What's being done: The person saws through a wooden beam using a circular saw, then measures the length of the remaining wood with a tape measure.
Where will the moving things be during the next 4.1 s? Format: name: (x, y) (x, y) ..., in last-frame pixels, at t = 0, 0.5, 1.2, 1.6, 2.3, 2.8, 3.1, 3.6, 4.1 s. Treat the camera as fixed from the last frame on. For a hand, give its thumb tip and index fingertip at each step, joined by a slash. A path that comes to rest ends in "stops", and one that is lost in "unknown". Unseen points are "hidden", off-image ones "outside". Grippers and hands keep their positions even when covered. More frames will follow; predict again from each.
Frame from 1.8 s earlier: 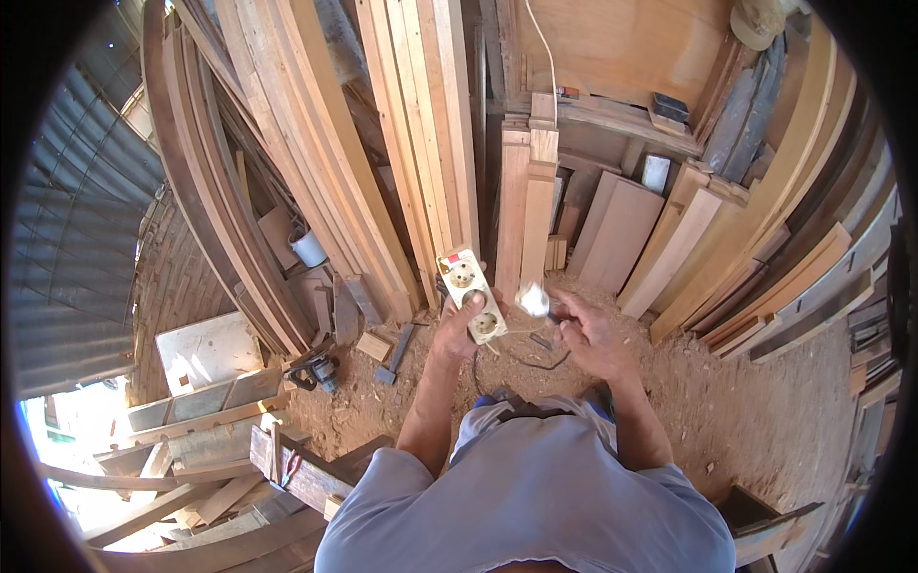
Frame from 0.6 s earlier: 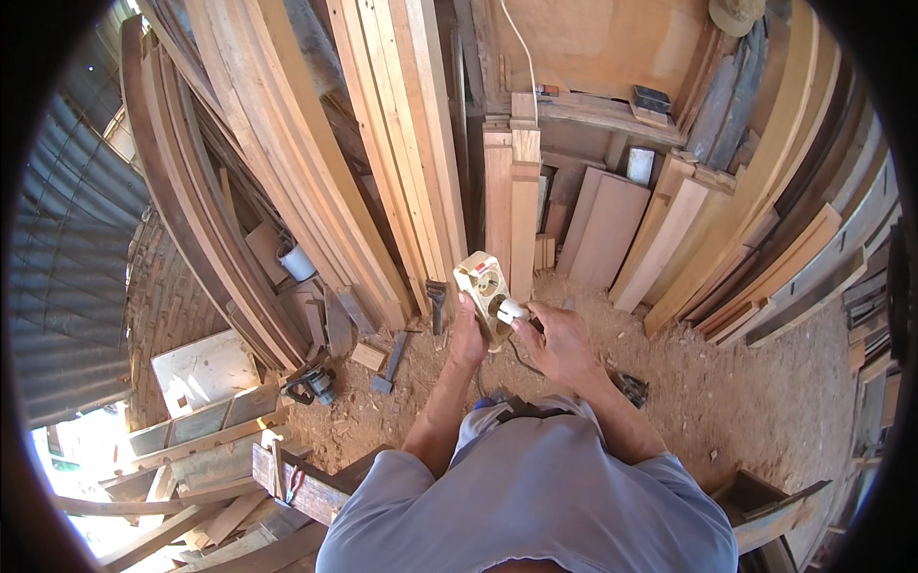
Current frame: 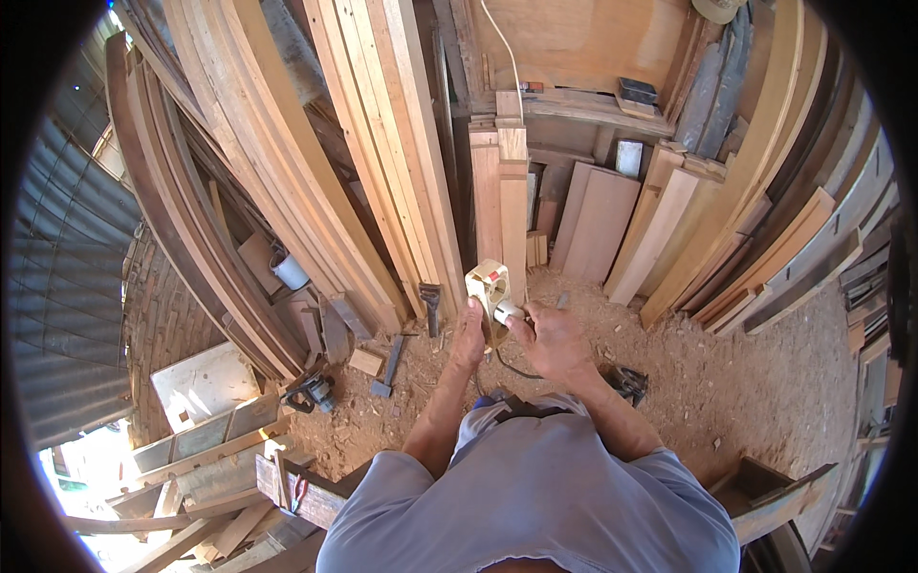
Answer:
cream power strip: (489, 298) (483, 299) (491, 306) (501, 310) (592, 306) (587, 326) (584, 299) stops
white plug with black cord: (506, 311) (497, 309) (503, 317) (512, 318) (597, 310) (593, 328) (589, 298) stops
teal circular saw: (627, 384) (627, 384) (627, 384) (627, 384) (627, 384) (627, 384) (627, 384) (620, 393) (635, 408)
left hand: (467, 297)/(490, 299) (455, 291)/(485, 278) (469, 294)/(498, 286) (481, 293)/(508, 294) (480, 436)/(477, 435) (531, 467)/(512, 453) (528, 461)/(511, 447) (520, 456)/(507, 439) (533, 460)/(519, 449)
right hand: (511, 320)/(527, 321) (508, 320)/(515, 310) (507, 323)/(519, 318) (509, 317)/(521, 312) (592, 319)/(594, 326) (599, 342)/(600, 345) (600, 340)/(600, 341) (600, 396)/(607, 386) (624, 408)/(629, 402)

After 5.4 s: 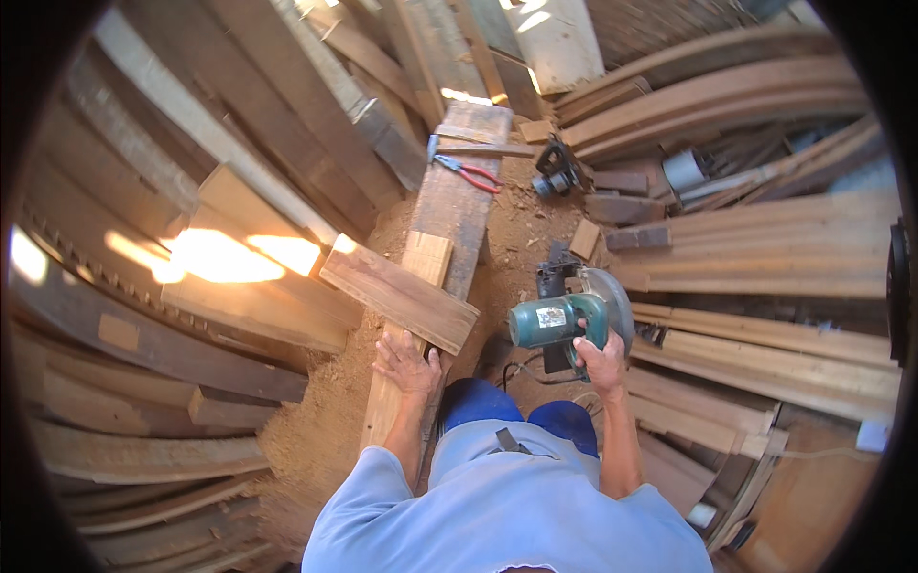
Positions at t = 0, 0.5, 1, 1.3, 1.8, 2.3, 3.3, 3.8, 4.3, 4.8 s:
teal circular saw: (574, 318) (536, 308) (536, 255) (574, 250) (586, 237) (601, 243) (578, 237) (556, 231) (567, 223) (561, 226)
wooden T-shaped saw guide: (399, 294) (399, 294) (399, 294) (399, 294) (399, 294) (399, 294) (403, 281) (385, 268) stops
left hand: (433, 354)/(403, 331) (434, 355)/(410, 327) (436, 346)/(409, 317) (470, 369)/(427, 345) (509, 225)/(470, 215) (484, 191)/(467, 193) (451, 355)/(433, 332) (446, 329)/(432, 293) stops
right hand: (578, 340)/(580, 325) (553, 320)/(554, 308) (560, 282)/(554, 264) (580, 266)/(572, 254) (599, 257)/(590, 249) (612, 265)/(601, 257) (592, 254)/(591, 249) (573, 240)/(566, 234) (574, 230)/(570, 223) (572, 230)/(569, 224)

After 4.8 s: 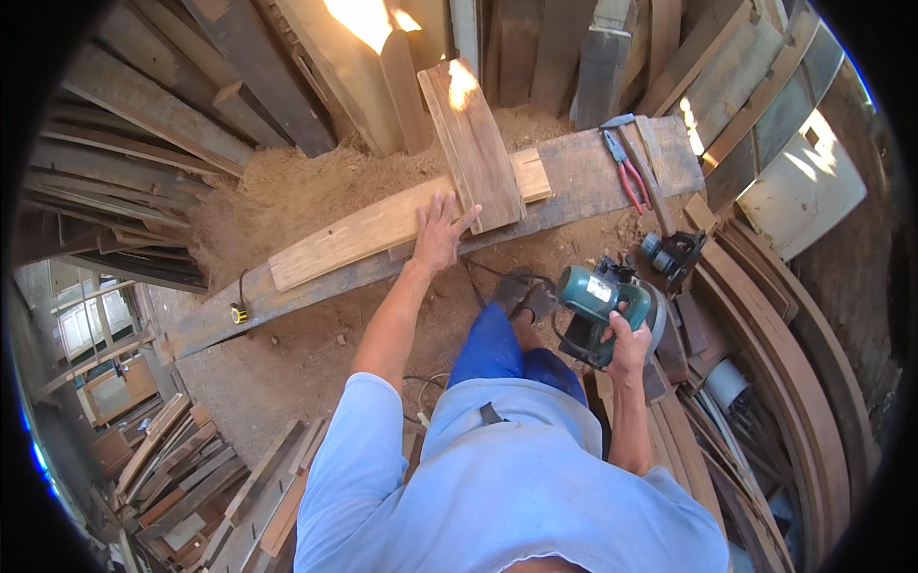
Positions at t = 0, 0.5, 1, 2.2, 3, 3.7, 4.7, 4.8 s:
teal circular saw: (610, 304) (595, 300) (579, 276) (555, 264) (551, 261) (598, 296) (548, 264) (546, 264)
left hand: (450, 243)/(478, 209) (453, 239)/(476, 209) (455, 248)/(472, 224) (454, 250)/(471, 224) (451, 251)/(436, 197) (449, 245)/(434, 192) (453, 251)/(439, 197) (453, 252)/(440, 198)
right hand: (613, 314)/(619, 305) (590, 328)/(598, 310) (576, 307)/(587, 288) (546, 297)/(556, 283) (564, 317)/(570, 281) (604, 388)/(613, 345) (543, 296)/(552, 284) (542, 295)/(551, 284)

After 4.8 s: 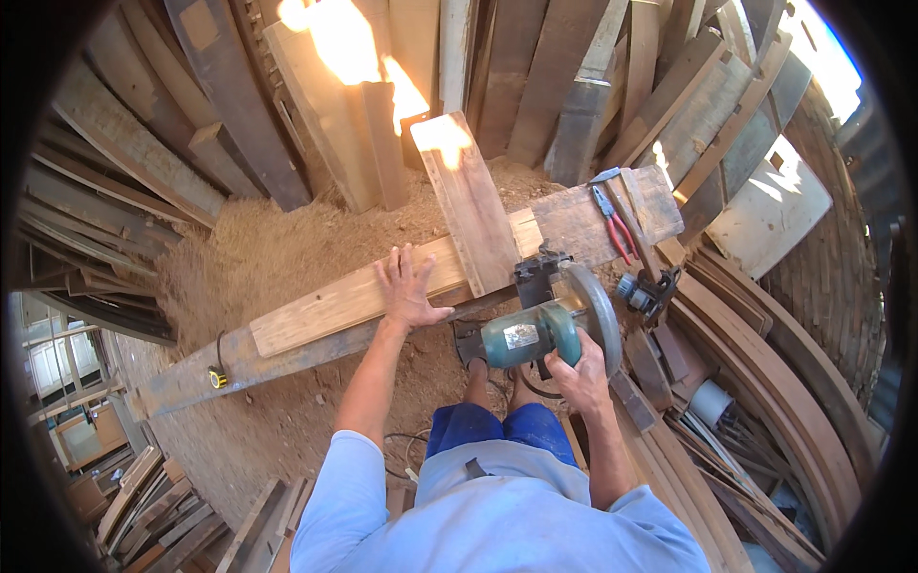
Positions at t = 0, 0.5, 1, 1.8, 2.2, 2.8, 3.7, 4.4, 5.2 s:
teal circular saw: (552, 325) (542, 321) (545, 318) (566, 323) (557, 320) (545, 316) (513, 306) (503, 294) (499, 282)
left hand: (446, 313)/(431, 259) (449, 313)/(434, 258) (447, 313)/(465, 282) (448, 314)/(466, 285) (449, 314)/(468, 285) (451, 314)/(437, 263) stops
right hand: (551, 356)/(557, 344) (543, 352)/(551, 340) (549, 352)/(555, 334) (568, 354)/(573, 340) (557, 353)/(562, 338) (546, 346)/(553, 332) (511, 334)/(518, 321) (502, 322)/(505, 307) (497, 309)/(498, 289)

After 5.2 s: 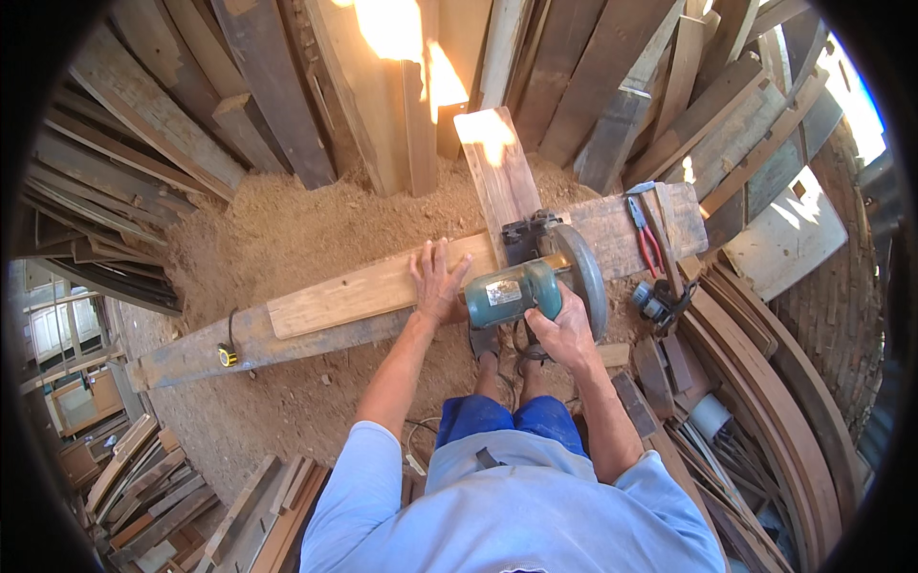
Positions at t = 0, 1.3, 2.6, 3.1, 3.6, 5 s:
teal circular saw: (535, 285) (590, 330) (539, 304) (533, 290) (533, 281) (563, 324)
right hand: (532, 312)/(533, 291) (588, 358)/(592, 344) (535, 336)/(539, 321) (531, 320)/(532, 301) (528, 307)/(530, 290) (561, 355)/(568, 342)

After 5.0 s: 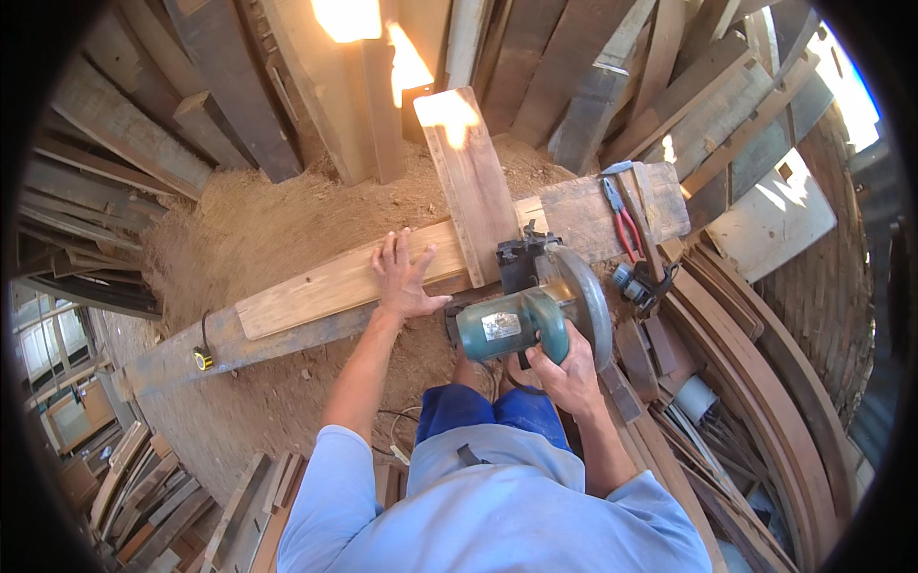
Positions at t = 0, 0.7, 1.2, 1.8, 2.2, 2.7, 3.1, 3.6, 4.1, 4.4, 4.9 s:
teal circular saw: (534, 317) (506, 290) (497, 264) (489, 242) (488, 230) (479, 209) (534, 218) (617, 365) (595, 384) (586, 371) (567, 377)
wooden T-shaped saw guide: (469, 185) (469, 178) (469, 170) (469, 168) (468, 164) (458, 157) (461, 172) (445, 204) (344, 229) (256, 287) (242, 313)
left hand: (443, 301)/(432, 250) (443, 295)/(437, 250) (440, 292)/(436, 248) (449, 302)/(436, 243) (447, 300)/(434, 241) (444, 304)/(435, 248) (443, 303)/(434, 249) (413, 295)/(418, 262) (342, 308)/(339, 311) (273, 343)/(282, 349) (265, 367)/(275, 369)
right hand: (532, 351)/(540, 336) (501, 323)/(505, 308) (493, 293)/(497, 276) (487, 265)/(491, 247) (484, 253)/(488, 241) (471, 225)/(486, 204) (535, 239)/(538, 216) (614, 381)/(618, 366) (591, 385)/(594, 382) (585, 375)/(585, 376) (561, 378)/(561, 379)

